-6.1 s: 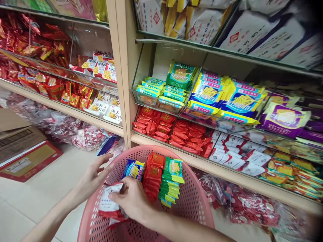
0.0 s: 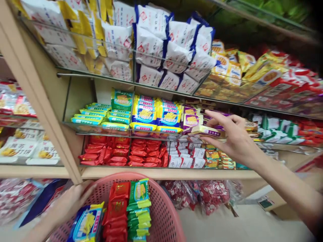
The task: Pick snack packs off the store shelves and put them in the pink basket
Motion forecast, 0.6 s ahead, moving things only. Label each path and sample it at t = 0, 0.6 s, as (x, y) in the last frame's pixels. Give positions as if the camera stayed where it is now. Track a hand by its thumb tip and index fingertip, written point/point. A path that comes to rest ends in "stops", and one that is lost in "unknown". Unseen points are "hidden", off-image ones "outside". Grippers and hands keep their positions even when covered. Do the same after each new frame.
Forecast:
purple and cream cracker pack: (205, 132) outside
left hand: (93, 186)/(95, 188) (95, 187)/(92, 194)
right hand: (202, 135)/(205, 111) outside

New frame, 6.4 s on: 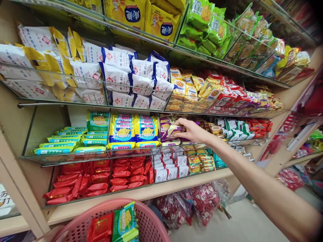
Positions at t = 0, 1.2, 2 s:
purple and cream cracker pack: (175, 130) (173, 134) outside
right hand: (173, 134)/(174, 129) (173, 139)/(177, 129) outside

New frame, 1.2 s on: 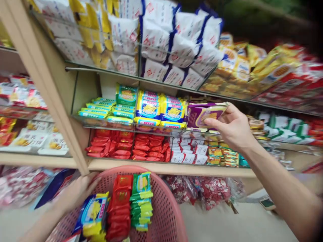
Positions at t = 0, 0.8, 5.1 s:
purple and cream cracker pack: (205, 116) outside hidden
right hand: (203, 121)/(210, 111) outside (194, 117)/(191, 100)

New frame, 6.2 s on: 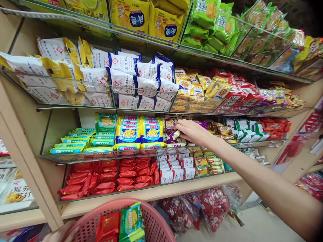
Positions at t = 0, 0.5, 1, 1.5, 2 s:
purple and cream cracker pack: (175, 134) (176, 136) (151, 220) outside outside
right hand: (178, 133)/(176, 132) (185, 134)/(180, 132) (167, 208)/(156, 210) outside outside

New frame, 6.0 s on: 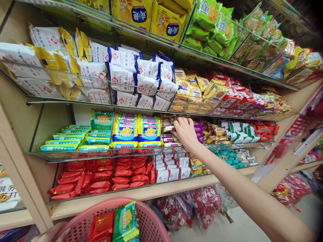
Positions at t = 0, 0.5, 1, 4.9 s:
purple and cream cracker pack: (171, 128) (176, 133) (133, 236) hidden
right hand: (173, 130)/(174, 125) (184, 134)/(183, 131) (150, 228)/(145, 225) (207, 127)/(207, 127)

